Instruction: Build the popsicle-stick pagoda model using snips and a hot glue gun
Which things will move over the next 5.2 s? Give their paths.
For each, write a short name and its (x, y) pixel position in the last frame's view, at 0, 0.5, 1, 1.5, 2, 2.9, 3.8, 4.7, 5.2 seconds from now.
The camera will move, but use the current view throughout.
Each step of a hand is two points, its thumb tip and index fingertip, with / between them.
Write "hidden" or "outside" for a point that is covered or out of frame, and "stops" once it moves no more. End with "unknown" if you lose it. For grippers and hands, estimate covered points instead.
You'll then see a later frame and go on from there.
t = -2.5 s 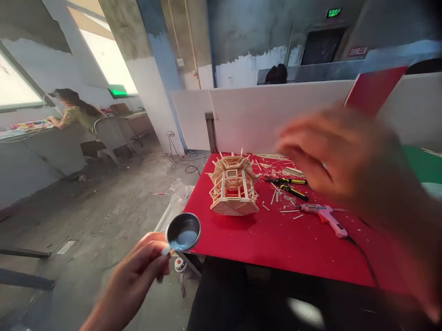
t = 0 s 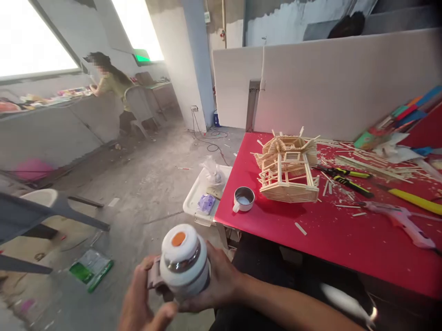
pale blue thermos with white stopper: (186, 268) (211, 267) (216, 263) (192, 235) (189, 224) (172, 223) (165, 218) (170, 217) (169, 217)
left hand: (177, 307)/(167, 253) (228, 290)/(203, 241) (232, 283)/(206, 235) (208, 244)/(210, 208) (222, 221)/(221, 195) (214, 216)/(212, 199) (208, 206)/(210, 194) (216, 206)/(217, 195) (214, 208)/(214, 196)

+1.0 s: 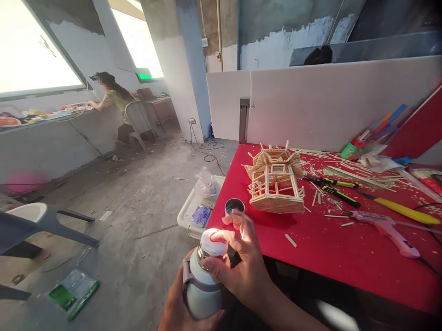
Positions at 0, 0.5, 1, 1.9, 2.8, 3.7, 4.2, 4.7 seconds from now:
pale blue thermos with white stopper: (204, 279) (183, 250) (179, 239) (161, 238) (155, 233) (160, 231) (159, 231) (153, 236)
left hand: (220, 302)/(197, 250) (198, 259)/(202, 221) (211, 235)/(213, 207) (203, 230)/(204, 212) (198, 220)/(202, 207) (204, 219)/(208, 207) (203, 221)/(206, 208) (196, 225)/(200, 210)
right hand: (208, 262)/(214, 240) (250, 242)/(243, 234) (231, 220)/(236, 203) (235, 223)/(231, 222) (235, 223)/(231, 225) stops

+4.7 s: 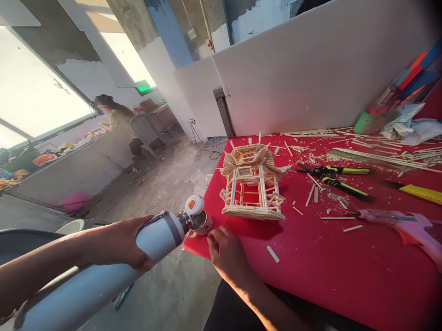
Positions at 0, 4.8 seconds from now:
left hand: (144, 258)/(167, 231) (220, 264)/(223, 261)
right hand: (212, 238)/(208, 242) (273, 253)/(267, 252)

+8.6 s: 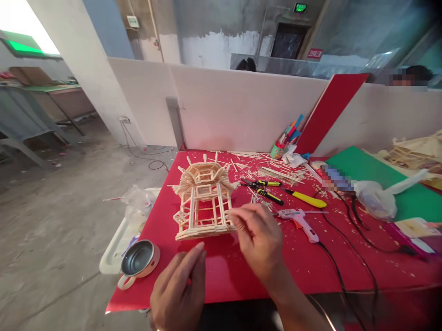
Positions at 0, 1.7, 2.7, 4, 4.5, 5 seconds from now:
small pink steel-lined cup with handle: (140, 259) (140, 259) (141, 264) (161, 178) (180, 158) (185, 156)
narrow wooden stick: hidden (268, 222) (259, 234) hidden hidden hidden
right hand: (238, 216)/(232, 212) (276, 226)/(273, 225) (264, 239)/(265, 236) unknown

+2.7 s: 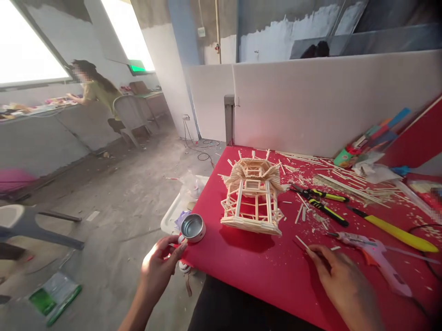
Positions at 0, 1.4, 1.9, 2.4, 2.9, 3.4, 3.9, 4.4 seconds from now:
small pink steel-lined cup with handle: (193, 228) (211, 164) (228, 150) (232, 148) stops
black and yellow snips: (318, 200) (318, 200) (318, 200) (318, 200) (318, 200) (318, 200) (318, 200) (310, 191)
narrow wooden stick: (303, 244) hidden hidden hidden (254, 231) (255, 223) (253, 234) (303, 261)
left hand: (188, 242)/(182, 243) (211, 170)/(207, 175) (227, 153)/(223, 158) (222, 149)/(217, 150) (245, 238)/(252, 231) (236, 220)/(243, 221) (237, 232)/(248, 234) (312, 265)/(301, 269)

